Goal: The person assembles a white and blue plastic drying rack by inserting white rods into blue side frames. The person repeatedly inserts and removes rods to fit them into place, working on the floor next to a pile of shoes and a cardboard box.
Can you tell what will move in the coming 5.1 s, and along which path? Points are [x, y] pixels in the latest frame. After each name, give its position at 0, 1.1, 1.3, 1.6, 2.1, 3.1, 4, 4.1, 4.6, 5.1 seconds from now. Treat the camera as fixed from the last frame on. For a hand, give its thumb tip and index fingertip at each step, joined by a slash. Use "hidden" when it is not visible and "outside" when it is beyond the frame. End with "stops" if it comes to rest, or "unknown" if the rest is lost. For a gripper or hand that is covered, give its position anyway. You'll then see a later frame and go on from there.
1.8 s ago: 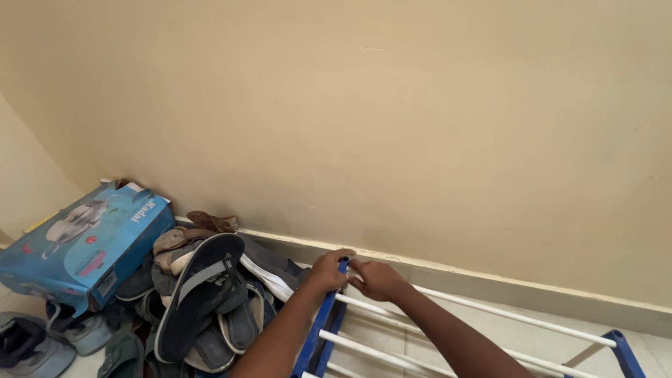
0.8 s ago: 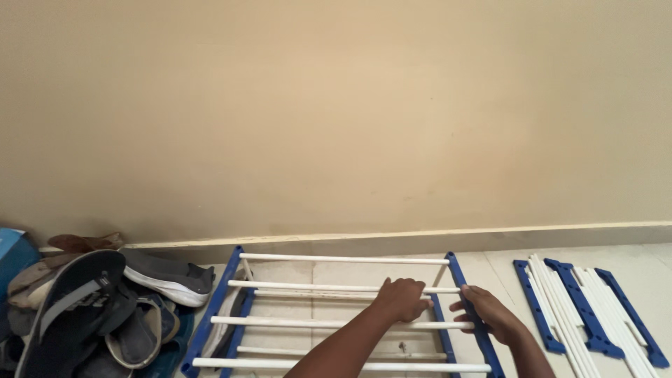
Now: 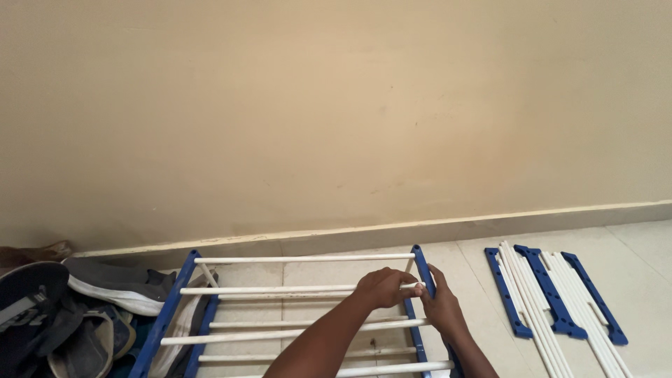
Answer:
white and blue plastic rack: [302, 320] [298, 317] [298, 316] [297, 315] [295, 318] [299, 309] [298, 308] [298, 309] [295, 308] [304, 310]
left hand: [424, 294]/[414, 286] [425, 298]/[398, 300] [427, 299]/[396, 302] [427, 302]/[394, 308] [414, 288]/[392, 287] [417, 269]/[415, 253] [415, 275]/[410, 260] [415, 274]/[408, 262] [414, 271]/[400, 262] [408, 326]/[398, 307]
right hand: [418, 284]/[429, 267] [422, 279]/[420, 290] [421, 279]/[422, 290] [422, 277]/[421, 286] [434, 273]/[421, 292] [415, 250]/[409, 253] [414, 252]/[410, 250] [414, 252]/[411, 249] [413, 251]/[412, 249] [446, 292]/[451, 291]

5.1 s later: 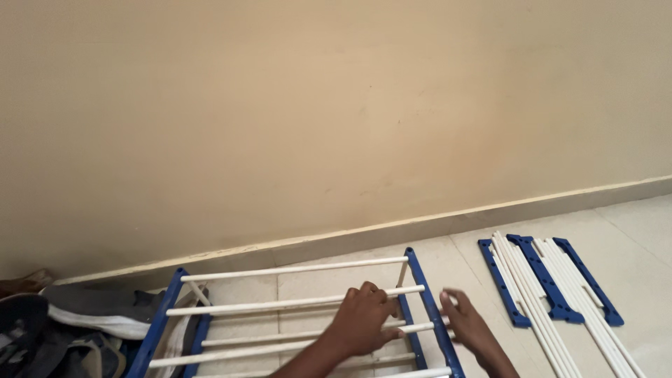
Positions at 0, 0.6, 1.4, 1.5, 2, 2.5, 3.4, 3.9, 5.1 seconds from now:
white and blue plastic rack: [294, 325] [296, 337] [292, 339] [293, 340] [312, 323] [304, 340] [300, 327] [300, 325] [293, 323]
white plastic rod: [292, 345] [284, 348] [278, 349] [283, 349] [256, 333] [400, 193] [453, 319] [457, 371] [457, 371]
white plastic rod: [415, 374] [415, 374] [415, 374] [415, 374] [415, 374] [415, 374] outside [295, 372] [281, 371]
left hand: [402, 333]/[391, 314] [376, 336]/[361, 335] [371, 336]/[352, 342] [369, 334]/[352, 345] [348, 319]/[329, 321] [412, 304]/[412, 273] [404, 363]/[391, 361] [405, 355]/[394, 346] [401, 354]/[378, 354]
right hand: [439, 293]/[444, 290] [432, 317]/[439, 304] [422, 315]/[428, 326] [427, 313]/[430, 325] [443, 298]/[455, 296] [457, 287]/[456, 276] [476, 337]/[482, 333] [464, 314]/[456, 323] [427, 295]/[428, 317]

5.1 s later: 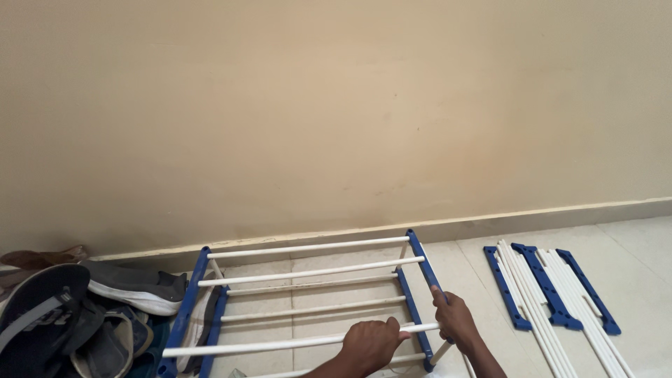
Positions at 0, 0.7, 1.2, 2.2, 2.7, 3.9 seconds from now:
white and blue plastic rack: [311, 305] [320, 302] [321, 301] [322, 289] [316, 274] [324, 277]
white plastic rod: [301, 342] [242, 324] [337, 202] [458, 288] stops
white plastic rod: [311, 273] [311, 273] [311, 273] [317, 252] [308, 237] [313, 243]
left hand: [409, 336]/[387, 337] [350, 315]/[331, 322] [404, 264]/[410, 254] [326, 262]/[322, 256] [323, 249]/[319, 238] [218, 263]/[207, 258]
right hand: [434, 286]/[434, 307] [441, 285]/[443, 307] [423, 276]/[421, 268] [474, 299]/[469, 300] [393, 243]/[400, 214] [246, 253]/[244, 262]

